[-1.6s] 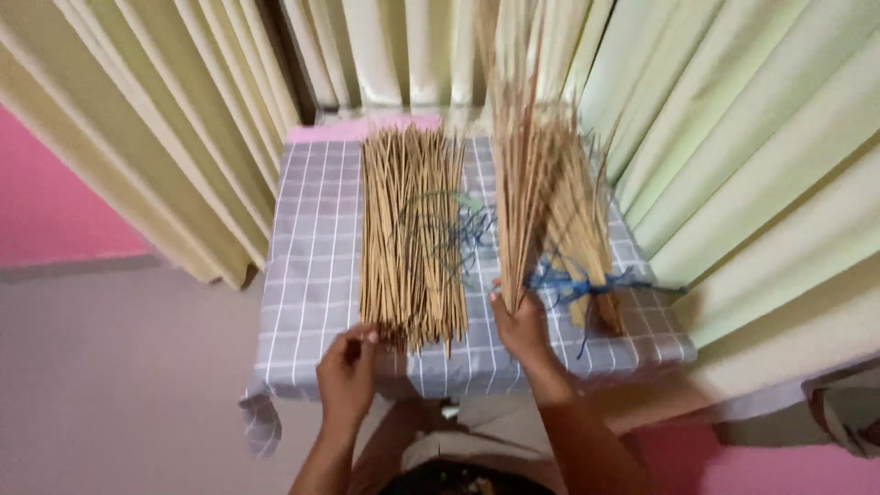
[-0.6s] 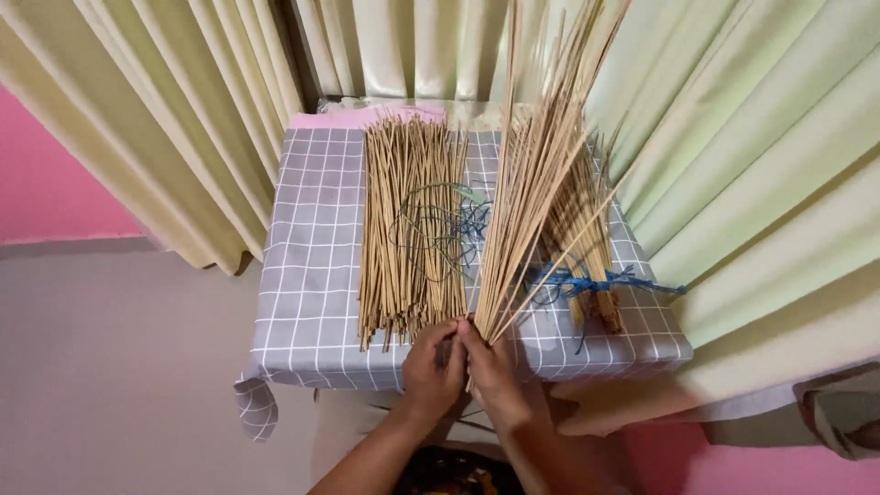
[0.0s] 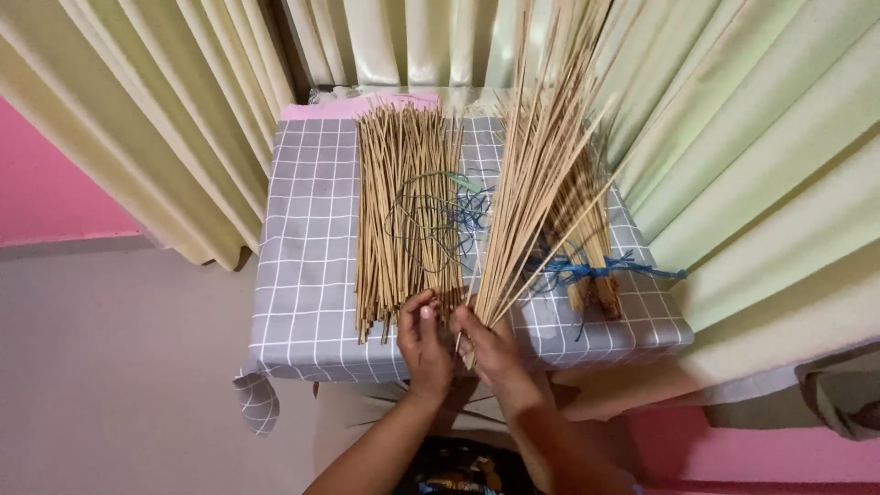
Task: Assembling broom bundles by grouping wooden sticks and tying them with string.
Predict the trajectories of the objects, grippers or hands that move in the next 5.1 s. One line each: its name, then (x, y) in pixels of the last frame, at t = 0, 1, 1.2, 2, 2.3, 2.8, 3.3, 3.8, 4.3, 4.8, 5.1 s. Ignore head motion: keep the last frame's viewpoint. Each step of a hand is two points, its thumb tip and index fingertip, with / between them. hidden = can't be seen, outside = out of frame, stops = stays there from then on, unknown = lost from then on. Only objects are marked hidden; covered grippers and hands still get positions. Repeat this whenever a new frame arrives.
bundle of thin wooden sticks: (533, 190) (271, 224) (248, 260) (234, 236) (376, 220) (537, 182) (533, 176) (525, 165) (424, 184) (451, 196) (454, 196)
single thin wooden stick: hidden hidden hidden hidden hidden (357, 218) (356, 224) (361, 215) (413, 191) (427, 183) (428, 184)
left hand: (429, 310)/(434, 296) (418, 271)/(416, 262) (361, 272)/(373, 318) (368, 294)/(379, 340) (431, 297)/(437, 329) (357, 266)/(352, 269) (350, 277)/(351, 278) (372, 270)/(380, 264) (438, 291)/(442, 282) (445, 300)/(448, 290) (449, 304)/(449, 294)
right hand: (462, 306)/(460, 324) (431, 322)/(429, 303) (427, 354)/(420, 330) (404, 377)/(412, 381) (429, 370)/(438, 391) (510, 271)/(499, 294) (508, 270)/(498, 292) (500, 275)/(490, 295) (447, 320)/(455, 351) (440, 334)/(448, 366) (443, 341)/(450, 368)

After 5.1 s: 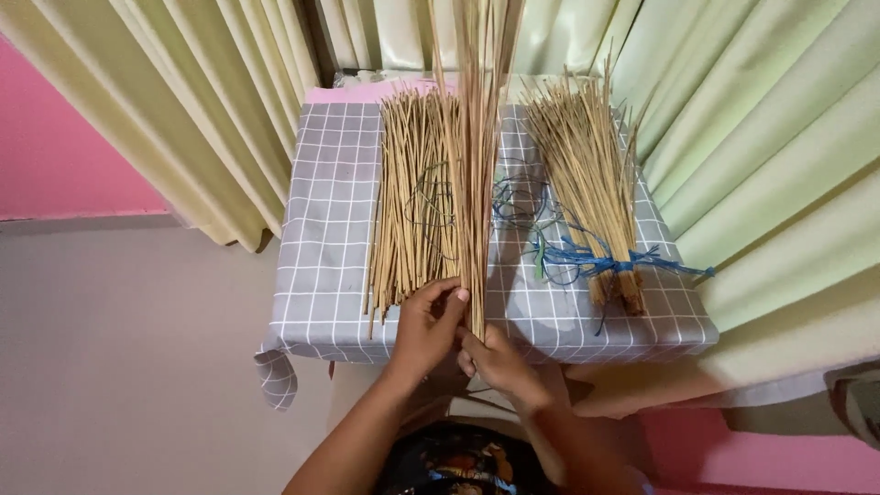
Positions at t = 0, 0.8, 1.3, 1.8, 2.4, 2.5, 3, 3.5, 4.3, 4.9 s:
bundle of thin wooden sticks: (476, 186) (392, 209) (332, 203) (271, 255) (270, 252) (284, 232) (382, 214) (292, 232) (233, 271) (266, 236)
piece of blue string: hidden hidden hidden hidden hidden hidden hidden hidden (491, 194) (539, 169)
left hand: (466, 294)/(467, 284) (459, 288)/(454, 304) (424, 281)/(433, 306) (377, 272)/(394, 304) (423, 298)/(416, 334) (434, 306)/(414, 340) (405, 356)/(404, 321) (433, 281)/(430, 280) (342, 267)/(336, 266) (373, 242)/(363, 238)
right hand: (458, 330)/(464, 357) (434, 355)/(424, 348) (430, 357)/(426, 338) (498, 319)/(482, 287) (430, 367)/(433, 343) (420, 379)/(435, 376) (438, 358)/(436, 366) (434, 294)/(456, 306) (485, 189)/(481, 188) (586, 127)/(588, 135)

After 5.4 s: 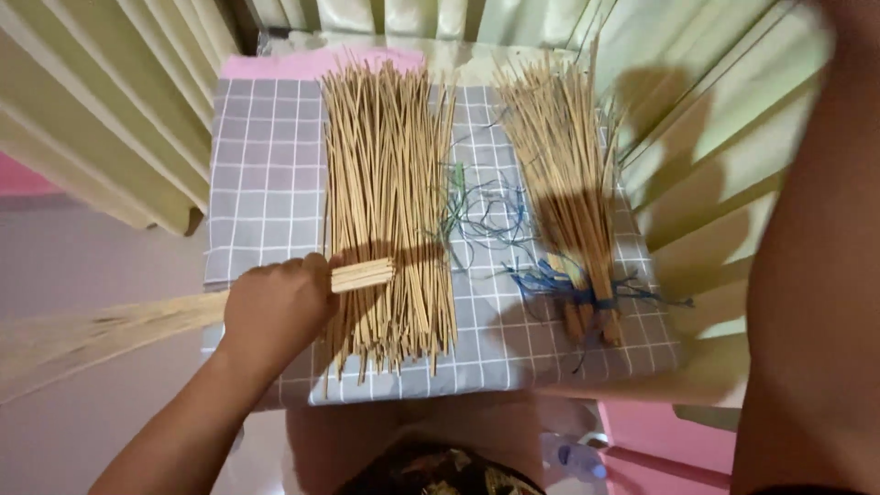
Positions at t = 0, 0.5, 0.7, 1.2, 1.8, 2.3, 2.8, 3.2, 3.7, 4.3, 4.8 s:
bundle of thin wooden sticks: (179, 313) (143, 238) (142, 187) (252, 202) (194, 184) (196, 169) (265, 241) (151, 175) (258, 259) (202, 241) (204, 250)
piece of blue string: (577, 124) outside (612, 43) (445, 185) (321, 139) (392, 146) (472, 266) (374, 162) (441, 290) (410, 258) (409, 266)
left hand: (315, 282)/(308, 290) (309, 175)/(282, 197) (331, 147)/(303, 149) (492, 255)/(411, 200) (345, 119)/(352, 156) (384, 111)/(369, 129) (472, 294)/(441, 270) (379, 149)/(349, 162) (439, 282)/(414, 284) (408, 246)/(386, 237) (406, 257)/(385, 254)

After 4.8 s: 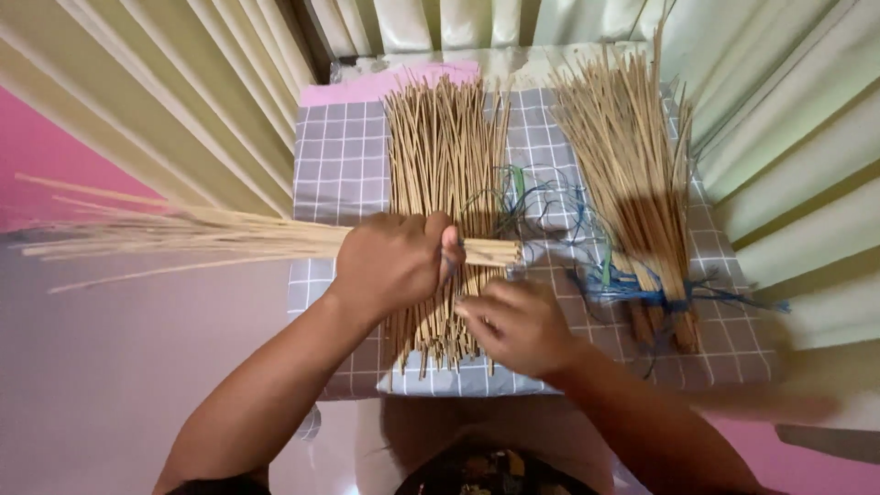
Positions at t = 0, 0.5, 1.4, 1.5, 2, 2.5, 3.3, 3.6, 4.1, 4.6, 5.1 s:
bundle of thin wooden sticks: (282, 239) (309, 255) (322, 263) (319, 270) (296, 269) (279, 261) (259, 273) (279, 265) (283, 260) (319, 294) (337, 333)
piece of blue string: (458, 253) (475, 285) (484, 291) (483, 292) (465, 276) (458, 268) (430, 248) (460, 295) (456, 257) (471, 302) (488, 357)
left hand: (452, 243)/(435, 242) (469, 272)/(451, 267) (479, 282)/(464, 276) (478, 287)/(462, 279) (462, 264)/(443, 262) (451, 261)/(433, 250) (425, 233)/(401, 248) (465, 285)/(437, 293) (449, 246)/(430, 252) (463, 291)/(450, 289) (484, 342)/(481, 324)
right hand: (469, 305)/(457, 303) (491, 268)/(484, 265) (498, 261)/(491, 259) (483, 264)/(478, 263) (503, 307)/(475, 293) (470, 327)/(456, 323) (454, 374)/(440, 359) (512, 246)/(511, 278) (465, 379)/(451, 378) (495, 291)/(487, 287) (509, 315)/(495, 308)

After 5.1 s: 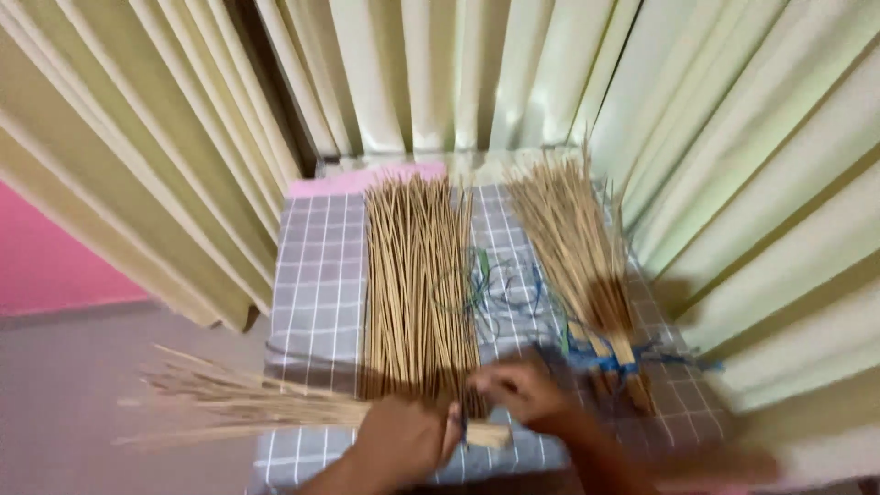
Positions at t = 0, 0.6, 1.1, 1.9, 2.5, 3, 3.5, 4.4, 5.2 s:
bundle of thin wooden sticks: (316, 408) (320, 399) (273, 374) (296, 366) (468, 292) (467, 323) (461, 351) (466, 351) (463, 358)
piece of blue string: (463, 428) (469, 426) (443, 336) (467, 382) (494, 410) (516, 432) (483, 446) (485, 442) (478, 463)
left hand: (459, 411)/(455, 394) (463, 409)/(451, 407) (437, 331)/(420, 350) (463, 389)/(444, 395) (552, 424)/(552, 411) (513, 458)/(520, 424) (481, 447)/(486, 442) (487, 447)/(491, 441) (470, 452)/(475, 432)
right hand: (482, 385)/(468, 379) (489, 401)/(472, 387) (480, 380)/(464, 380) (462, 409)/(463, 405) (538, 428)/(529, 428) (524, 437)/(518, 430) (518, 493)/(487, 454) (495, 424)/(490, 418) (489, 453)/(484, 452)

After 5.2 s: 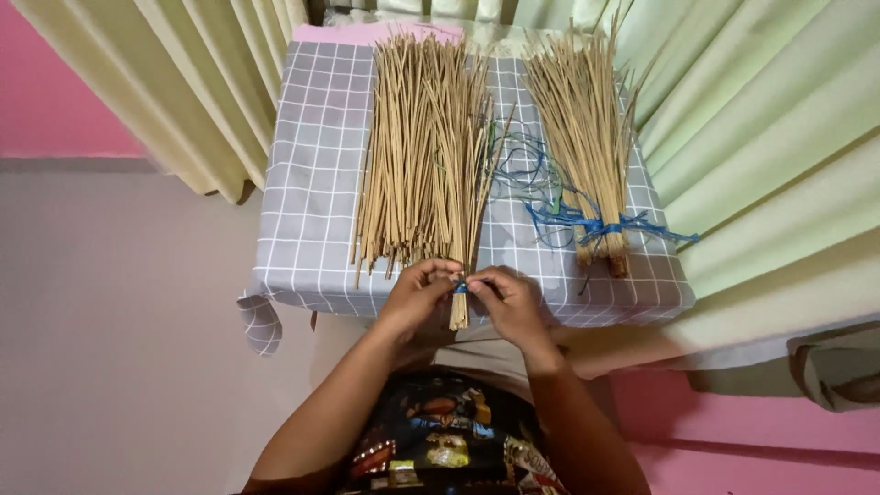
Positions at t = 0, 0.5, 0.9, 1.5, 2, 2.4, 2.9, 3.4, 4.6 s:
bundle of thin wooden sticks: (459, 195) (464, 193) (464, 200) (469, 199) (469, 184) (469, 184) (477, 191) (530, 194) (633, 149)
piece of blue string: (461, 287) (467, 288) (468, 292) (471, 296) (473, 267) (476, 262) (482, 272) (555, 295) (643, 224)
left hand: (455, 277)/(461, 262) (461, 288)/(462, 277) (464, 287)/(467, 280) (463, 286)/(473, 267) (444, 256)/(449, 262) (441, 256)/(450, 263) (459, 269)/(464, 272) (425, 300)/(431, 298) (391, 307)/(402, 309)
right hand: (472, 279)/(467, 279) (479, 285)/(471, 282) (481, 286)/(474, 285) (479, 279)/(475, 281) (514, 269)/(512, 270) (515, 266)/(513, 271) (505, 268)/(506, 259) (566, 301)/(565, 265) (643, 223)/(649, 204)

